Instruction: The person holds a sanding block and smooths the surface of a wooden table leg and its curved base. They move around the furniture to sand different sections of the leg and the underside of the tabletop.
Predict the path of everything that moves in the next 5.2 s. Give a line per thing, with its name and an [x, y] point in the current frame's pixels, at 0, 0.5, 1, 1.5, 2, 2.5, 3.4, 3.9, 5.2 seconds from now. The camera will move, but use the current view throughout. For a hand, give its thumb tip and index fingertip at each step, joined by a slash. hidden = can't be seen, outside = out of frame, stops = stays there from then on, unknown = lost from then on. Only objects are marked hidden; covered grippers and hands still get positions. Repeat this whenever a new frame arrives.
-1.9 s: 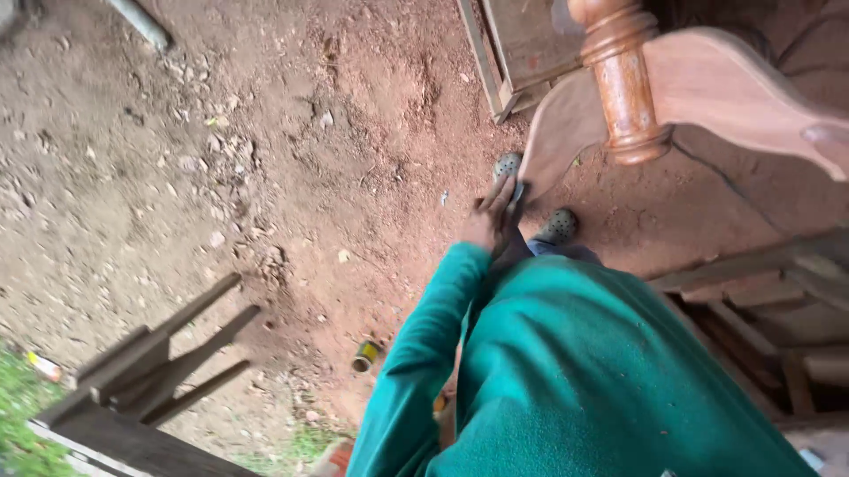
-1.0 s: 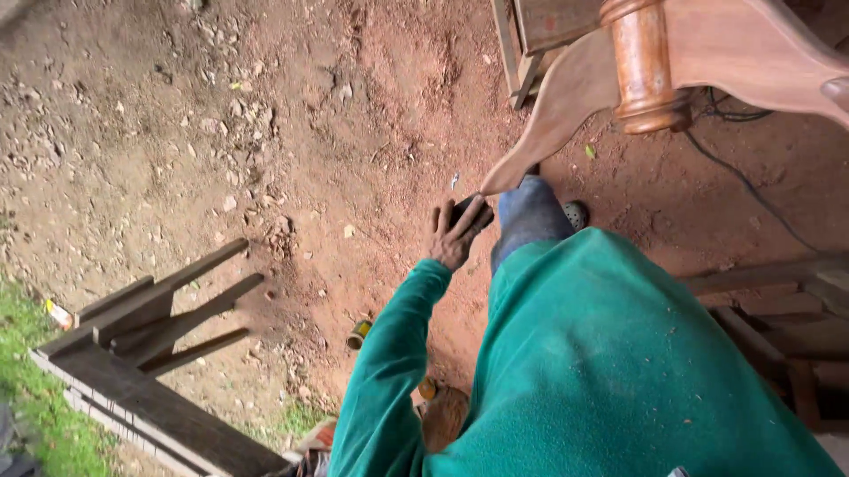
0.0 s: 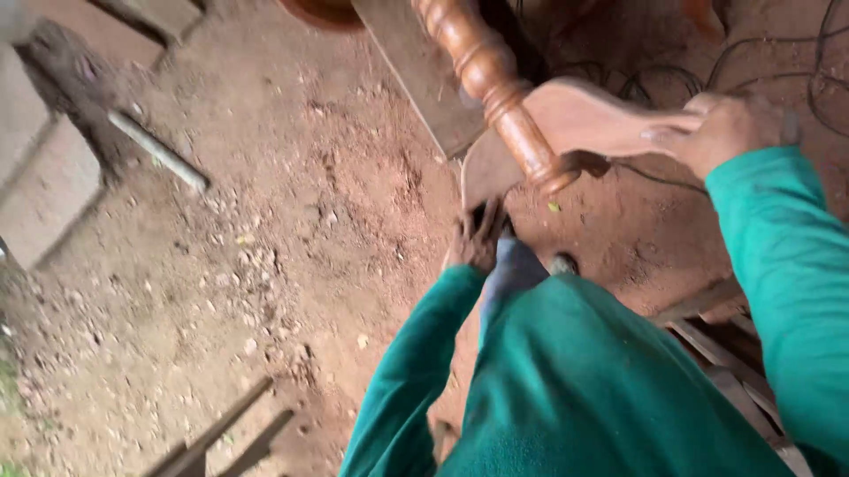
dark sanding block: [483, 216] [493, 201] [509, 199] [489, 229] [466, 233] [467, 211] [446, 274] [535, 221] [549, 105]
round pedestal table with pale sanded feet: [458, 29] [460, 29] [465, 43] [460, 37] [454, 38] [452, 38] [469, 39] [461, 41] [443, 20]
left hand: [491, 237]/[501, 208] [506, 225]/[519, 193] [516, 216]/[526, 189] [501, 244]/[506, 216] [484, 238]/[483, 212] [493, 217]/[481, 189] [462, 284]/[459, 260] [538, 227]/[536, 211] [560, 113]/[537, 104]
right hand: [651, 139]/[698, 115] [651, 143]/[696, 128] [659, 148]/[705, 127] [667, 143]/[717, 128] [667, 147]/[718, 126] [666, 151]/[715, 131] [682, 130]/[716, 115] [616, 143]/[642, 96] [674, 144]/[642, 121]

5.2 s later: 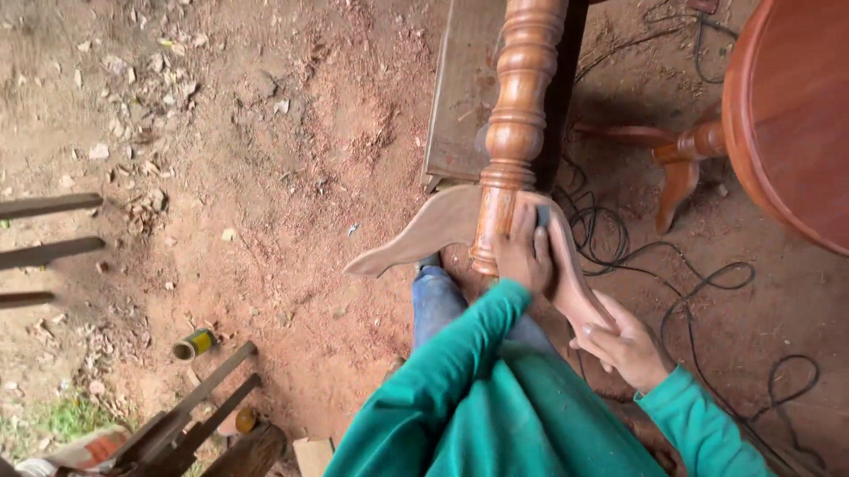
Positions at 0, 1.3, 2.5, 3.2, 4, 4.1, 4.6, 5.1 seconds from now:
dark sanding block: [539, 219] [513, 247] [542, 201] [543, 228] [529, 237] [526, 249] [543, 259] [556, 292]
round pedestal table with pale sanded feet: [525, 73] [529, 58] [516, 77] [518, 69] [521, 56] [520, 67] [520, 68] [514, 100]
left hand: [540, 233]/[531, 207] [519, 266]/[509, 241] [536, 219]/[531, 194] [547, 241]/[539, 215] [533, 257]/[522, 231] [528, 260]/[516, 235] [544, 272]/[535, 249] [565, 304]/[565, 284]
right hand: [590, 334]/[585, 293] [591, 323]/[585, 283] [586, 324]/[577, 283] [589, 318]/[588, 278] [588, 309]/[582, 272] [588, 308]/[584, 271] [610, 278]/[585, 268] [606, 280]/[592, 259]

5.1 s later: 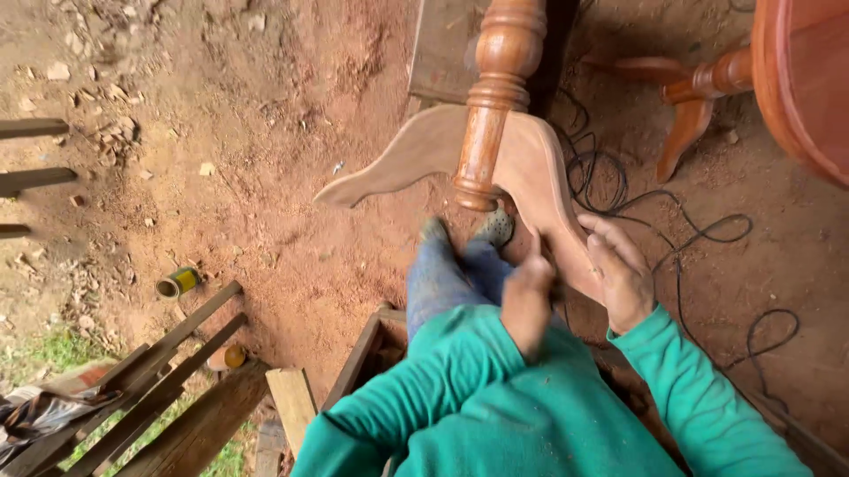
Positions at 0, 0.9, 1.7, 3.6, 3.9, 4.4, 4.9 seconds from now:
dark sanding block: [540, 249] [588, 283] [565, 268] [555, 305] [600, 303] [613, 327] [600, 305]
round pedestal table with pale sanded feet: [512, 27] outside outside [515, 12] outside outside [569, 14]
left hand: [548, 261]/[551, 242] [570, 296]/[591, 267] [547, 273]/[579, 244] [532, 301]/[552, 320] [545, 303]/[556, 291] [584, 335]/[627, 349] [572, 312]/[610, 321]
right hand: [592, 237]/[581, 215] [587, 248]/[561, 253] [611, 275]/[546, 272] [472, 301]/[486, 279] [540, 259]/[546, 264] [509, 281]/[534, 274] [528, 295]/[549, 285]

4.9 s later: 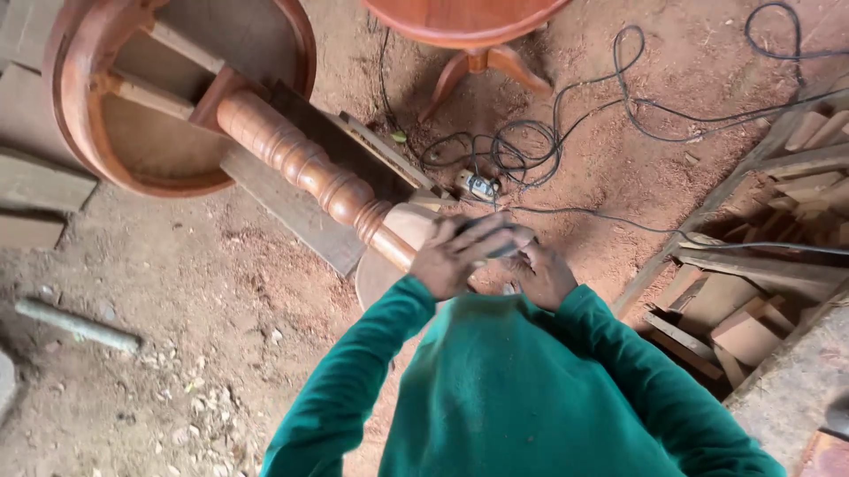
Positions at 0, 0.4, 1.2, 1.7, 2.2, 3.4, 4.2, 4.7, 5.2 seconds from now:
dark sanding block: [491, 238] [465, 236] [473, 247] [442, 243] [405, 220] [395, 219] [373, 257] [373, 390] [393, 392]
round pedestal table with pale sanded feet: [308, 167] [309, 177] [318, 177] [313, 177] [312, 180] [310, 181] [326, 173] [332, 185] [339, 198]
left hand: [486, 262]/[509, 235] [471, 259]/[483, 226] [473, 259]/[487, 236] [455, 257]/[455, 235] [408, 229]/[391, 206] [403, 230]/[391, 209] [387, 267]/[380, 241] [378, 388]/[364, 377] [386, 388]/[383, 376]
right hand: [501, 262]/[507, 238] [498, 258]/[510, 251] [497, 259]/[514, 258] [518, 252]/[527, 250] [514, 251]/[530, 251] [518, 259]/[525, 237] [515, 250]/[501, 217] [537, 266]/[513, 253] [525, 258]/[500, 255]

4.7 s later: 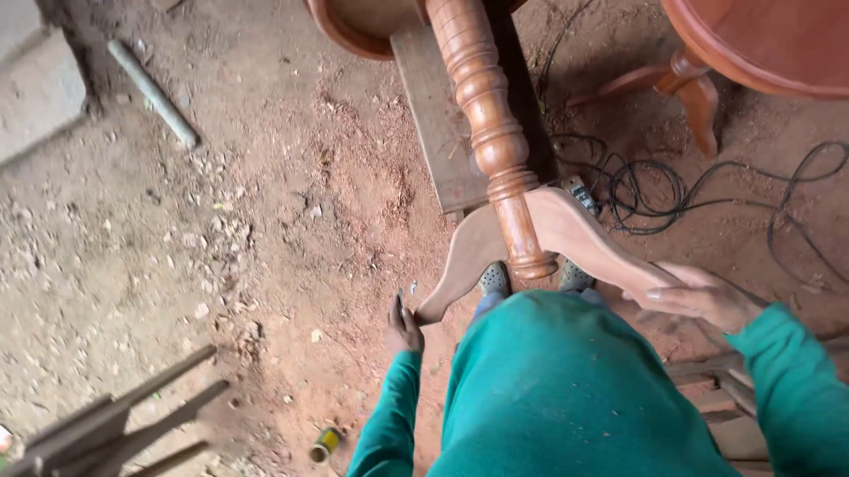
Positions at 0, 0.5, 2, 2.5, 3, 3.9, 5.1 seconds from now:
dark sanding block: [399, 306] [412, 319] [451, 239] [454, 196] [456, 158] [425, 87] outside
round pedestal table with pale sanded feet: [486, 106] [479, 122] [476, 88] [476, 88] [486, 89] [482, 94] [436, 83]
left hand: [405, 308]/[397, 291] [410, 312]/[410, 300] [431, 267]/[443, 247] [331, 38]/outside outside outside outside
right hand: [658, 300]/[632, 274] [643, 285]/[608, 268] [470, 266]/[470, 244] unknown

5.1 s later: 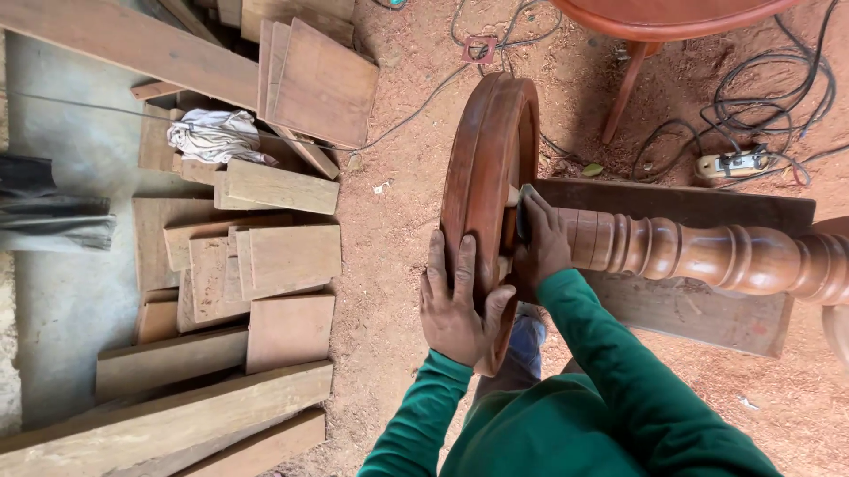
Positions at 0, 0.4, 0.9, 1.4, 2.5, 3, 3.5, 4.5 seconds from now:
dark sanding block: [525, 215] [521, 219] [515, 245] [512, 234] [509, 254] [559, 217] [546, 249] [534, 256]
round pedestal table with pale sanded feet: [683, 252] [661, 257] [652, 263] [645, 261] [658, 254] [651, 267] [651, 263] [663, 249]
left hand: [516, 287]/[470, 236] [515, 300]/[470, 251] [505, 307]/[469, 256] [503, 307]/[468, 258] [505, 315]/[470, 254] [501, 314]/[472, 260] [504, 313]/[475, 254] [508, 308]/[473, 252]
right hand: [526, 246]/[525, 191] [513, 239]/[527, 193] [506, 265]/[520, 224] [518, 256]/[521, 221] [518, 283]/[511, 244] [576, 230]/[569, 207] [545, 253]/[564, 237] [519, 258]/[541, 260]

